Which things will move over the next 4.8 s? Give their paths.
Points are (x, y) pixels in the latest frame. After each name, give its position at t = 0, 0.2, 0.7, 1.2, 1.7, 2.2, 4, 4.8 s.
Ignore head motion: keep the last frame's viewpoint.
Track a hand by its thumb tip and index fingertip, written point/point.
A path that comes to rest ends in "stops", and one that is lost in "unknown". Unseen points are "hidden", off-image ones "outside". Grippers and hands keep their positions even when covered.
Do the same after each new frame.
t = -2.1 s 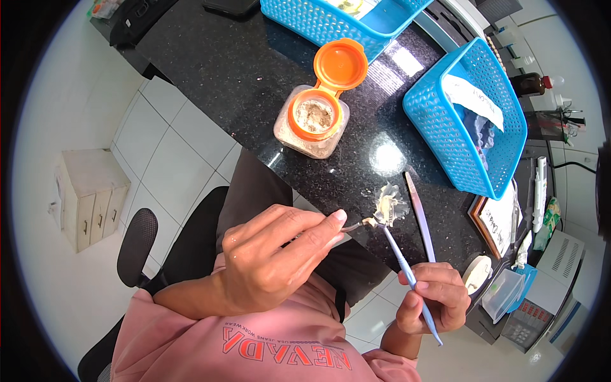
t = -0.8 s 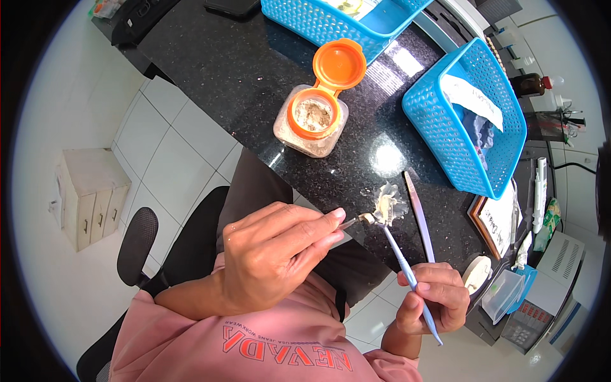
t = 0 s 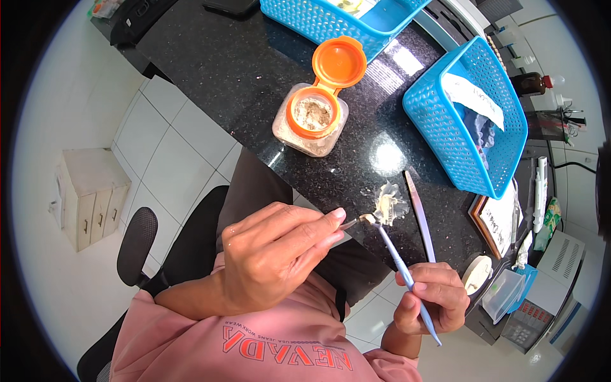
light blue dental applicator: (406, 274) (405, 274) (419, 262) (419, 272) (406, 269) (408, 268) (407, 266) (409, 262)
metal forceps: (347, 225) (347, 226) (335, 264) (335, 264) (336, 265) hidden (334, 265) (337, 265)
small dental crown: (369, 219) (370, 218) (361, 207) (365, 208) (366, 210) hidden (367, 211) (366, 205)
left hand: (330, 234)/(336, 214) (329, 234)/(336, 214) (342, 245)/(344, 233) stops
right hand: (395, 289)/(417, 285) (396, 289)/(419, 285) (413, 267)/(428, 265) (408, 281)/(428, 277) (396, 281)/(420, 277) (397, 281)/(419, 277) (396, 279)/(418, 275) (398, 273)/(420, 271)

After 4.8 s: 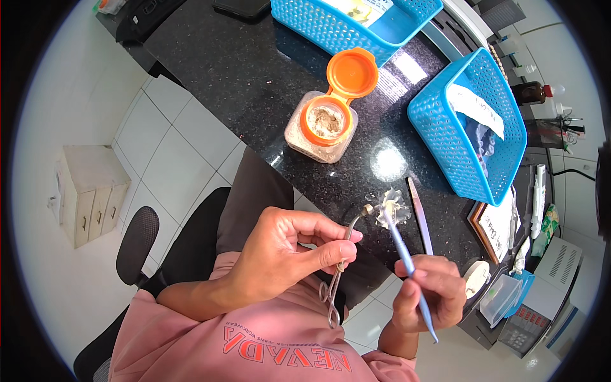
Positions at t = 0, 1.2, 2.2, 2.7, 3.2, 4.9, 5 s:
light blue dental applicator: (410, 265) (409, 268) (416, 263) (411, 270) (409, 271) (419, 271) (423, 270)
metal forceps: (340, 267) hidden hidden (349, 275) hidden (350, 275) (349, 275)
right hand: (399, 276)/(420, 274) (399, 277)/(420, 275) (409, 265)/(423, 264) (403, 282)/(425, 278) (401, 277)/(423, 274) (409, 279)/(426, 278) (415, 278)/(430, 277)

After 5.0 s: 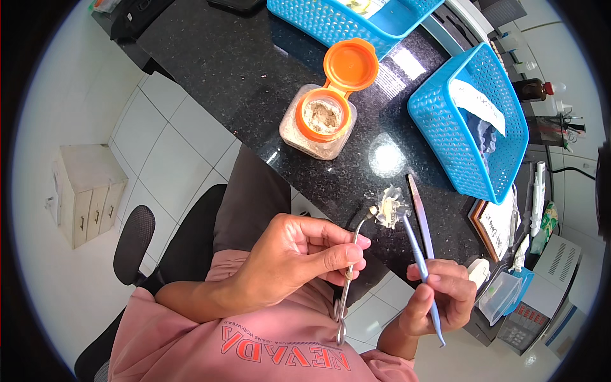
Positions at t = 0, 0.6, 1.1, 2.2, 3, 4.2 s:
light blue dental applicator: (423, 269) (416, 264) (413, 268) (412, 268) (411, 271) (409, 272)
right hand: (415, 277)/(430, 276) (408, 267)/(423, 265) (403, 276)/(424, 274) (403, 277)/(422, 276) stops

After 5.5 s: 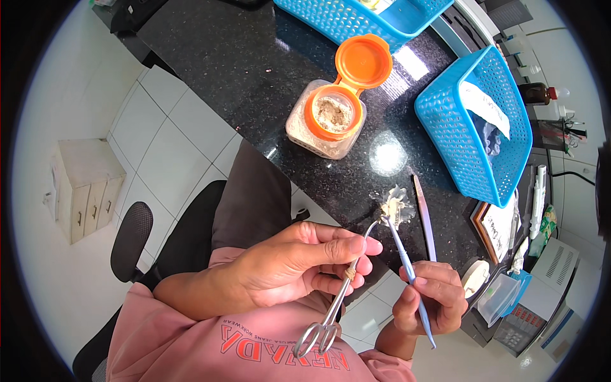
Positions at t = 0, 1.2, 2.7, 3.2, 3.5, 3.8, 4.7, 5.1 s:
light blue dental applicator: (411, 272) (420, 276) (418, 266) (415, 272) (410, 271) (409, 271) (429, 265) (418, 264)
metal forceps: (349, 274) (359, 281) (352, 288) (353, 277) (353, 278) (353, 278) (351, 275) (349, 273)
left hand: (356, 238)/(373, 248) (364, 250)/(372, 253) (369, 258)/(374, 263) (367, 232)/(373, 253) (365, 233)/(372, 253) unknown
right hand: (403, 280)/(421, 280) (411, 288)/(429, 285) (411, 271)/(427, 271) (405, 284)/(426, 280) (399, 282)/(423, 279) (400, 280)/(422, 279) (415, 276)/(433, 275) (411, 268)/(427, 270)

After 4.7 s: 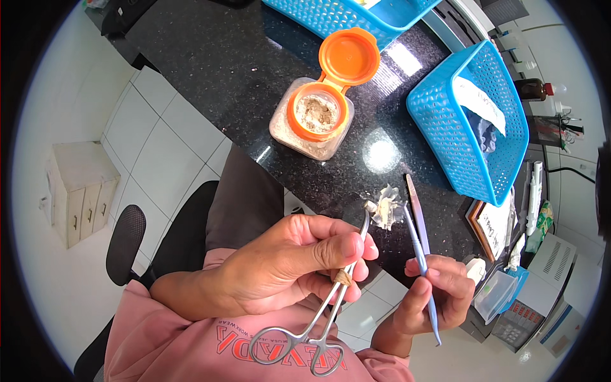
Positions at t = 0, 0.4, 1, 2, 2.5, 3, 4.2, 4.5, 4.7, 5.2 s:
light blue dental applicator: (423, 265) (413, 264) (409, 270) (420, 266) (416, 269) (410, 270) (412, 265) (416, 276) (403, 275) (404, 272)
metal forceps: (343, 278) (341, 276) hidden (341, 276) (341, 276) hidden (350, 284) (353, 283) stops
small dental crown: (370, 206) (372, 207) hidden (373, 206) (374, 208) hidden (370, 219) (367, 219) (369, 215) (370, 214)
right hand: (410, 276)/(428, 275) (405, 269)/(421, 270) (398, 281)/(419, 278) (416, 272)/(431, 272) (408, 277)/(426, 276) (398, 280)/(420, 278) (406, 269)/(423, 269) (407, 285)/(425, 280) (396, 289)/(416, 285) (399, 288)/(418, 281)

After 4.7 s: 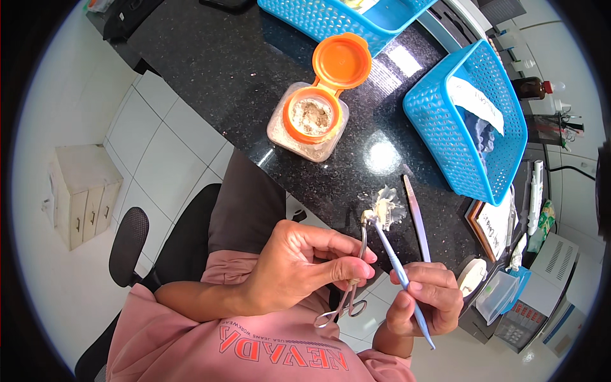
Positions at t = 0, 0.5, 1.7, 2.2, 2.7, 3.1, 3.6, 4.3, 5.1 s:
metal forceps: (354, 282) (354, 282) (353, 282) (343, 284) stops

